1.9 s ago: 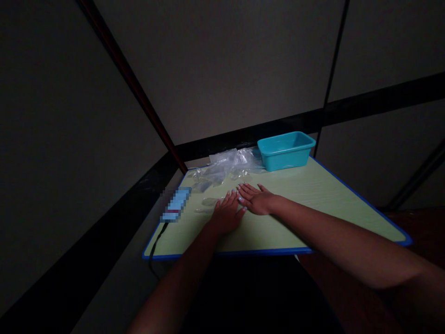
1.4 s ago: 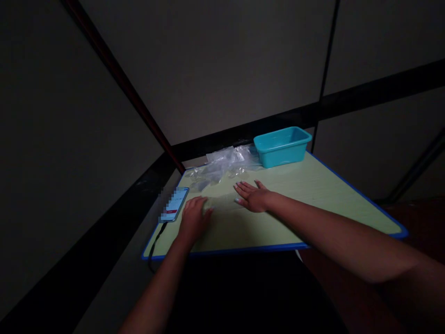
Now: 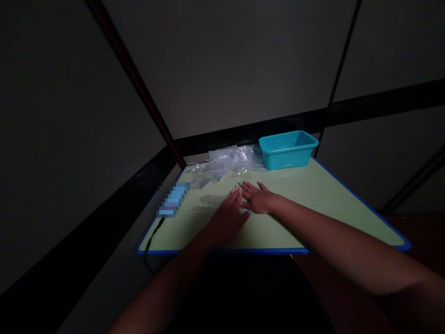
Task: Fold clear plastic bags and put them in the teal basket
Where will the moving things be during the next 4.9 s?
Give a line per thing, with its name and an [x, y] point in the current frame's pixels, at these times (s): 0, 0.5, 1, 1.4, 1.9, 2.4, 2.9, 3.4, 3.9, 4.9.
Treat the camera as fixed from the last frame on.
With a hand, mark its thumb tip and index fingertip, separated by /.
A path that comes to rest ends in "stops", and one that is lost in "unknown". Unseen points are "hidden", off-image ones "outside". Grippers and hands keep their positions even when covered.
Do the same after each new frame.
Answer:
clear plastic bag: [224, 202] [223, 202] [223, 202] [224, 202] [224, 202] [222, 202] [223, 202] [229, 201] [234, 201] [235, 201]
left hand: [249, 213]/[243, 194] [244, 209]/[240, 193] [212, 210]/[211, 198] [217, 208]/[208, 198] [242, 205]/[237, 193] [211, 205]/[205, 196] [237, 202]/[233, 190] [232, 199]/[228, 187] [221, 194]/[213, 182] [229, 193]/[226, 189]
right hand: [240, 205]/[236, 188] [240, 205]/[235, 187] [236, 205]/[235, 187] [237, 205]/[236, 187] [240, 205]/[235, 188] [237, 204]/[235, 188] [239, 201]/[235, 188] [239, 201]/[236, 187] [250, 205]/[251, 179] [242, 195]/[244, 191]

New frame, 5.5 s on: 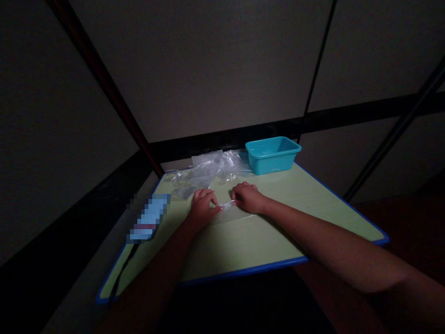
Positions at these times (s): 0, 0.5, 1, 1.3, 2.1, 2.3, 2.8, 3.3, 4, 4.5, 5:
left hand: [220, 207]/[216, 205] [218, 207]/[215, 205] [218, 204]/[217, 207] [218, 202]/[217, 206] [215, 201]/[215, 209] [215, 200]/[214, 209] [215, 202]/[213, 209] [215, 202]/[212, 209] [232, 218]/[235, 201] [228, 212]/[228, 201] [211, 212]/[204, 210]
right hand: [235, 203]/[234, 201] [236, 203]/[233, 198] [234, 202]/[231, 197] [234, 201]/[232, 203] [250, 198]/[250, 198] [254, 197]/[254, 199] [251, 197]/[256, 200] [250, 197]/[255, 198] [241, 184]/[246, 183] [227, 206]/[223, 190] unknown

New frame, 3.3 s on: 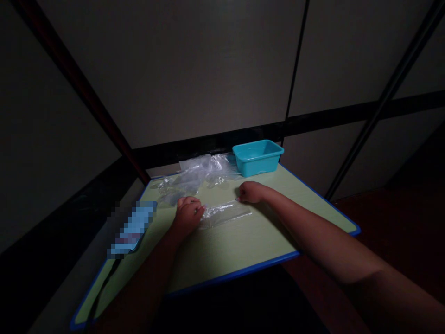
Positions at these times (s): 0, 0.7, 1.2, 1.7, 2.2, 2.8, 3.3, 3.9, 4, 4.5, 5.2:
clear plastic bag: [220, 214] [221, 214] [208, 216] [207, 218] stops
left hand: [204, 206]/[201, 214] [221, 221]/[224, 205] [217, 216]/[217, 205] [200, 217]/[193, 216] [182, 206]/[175, 210] [223, 225]/[218, 204] [209, 217]/[197, 200] [227, 223]/[223, 202] [223, 221]/[218, 201] [232, 228]/[225, 197] [218, 213]/[217, 198]
right hand: [238, 200]/[243, 200] [230, 187]/[235, 186] [216, 210]/[212, 194] unknown

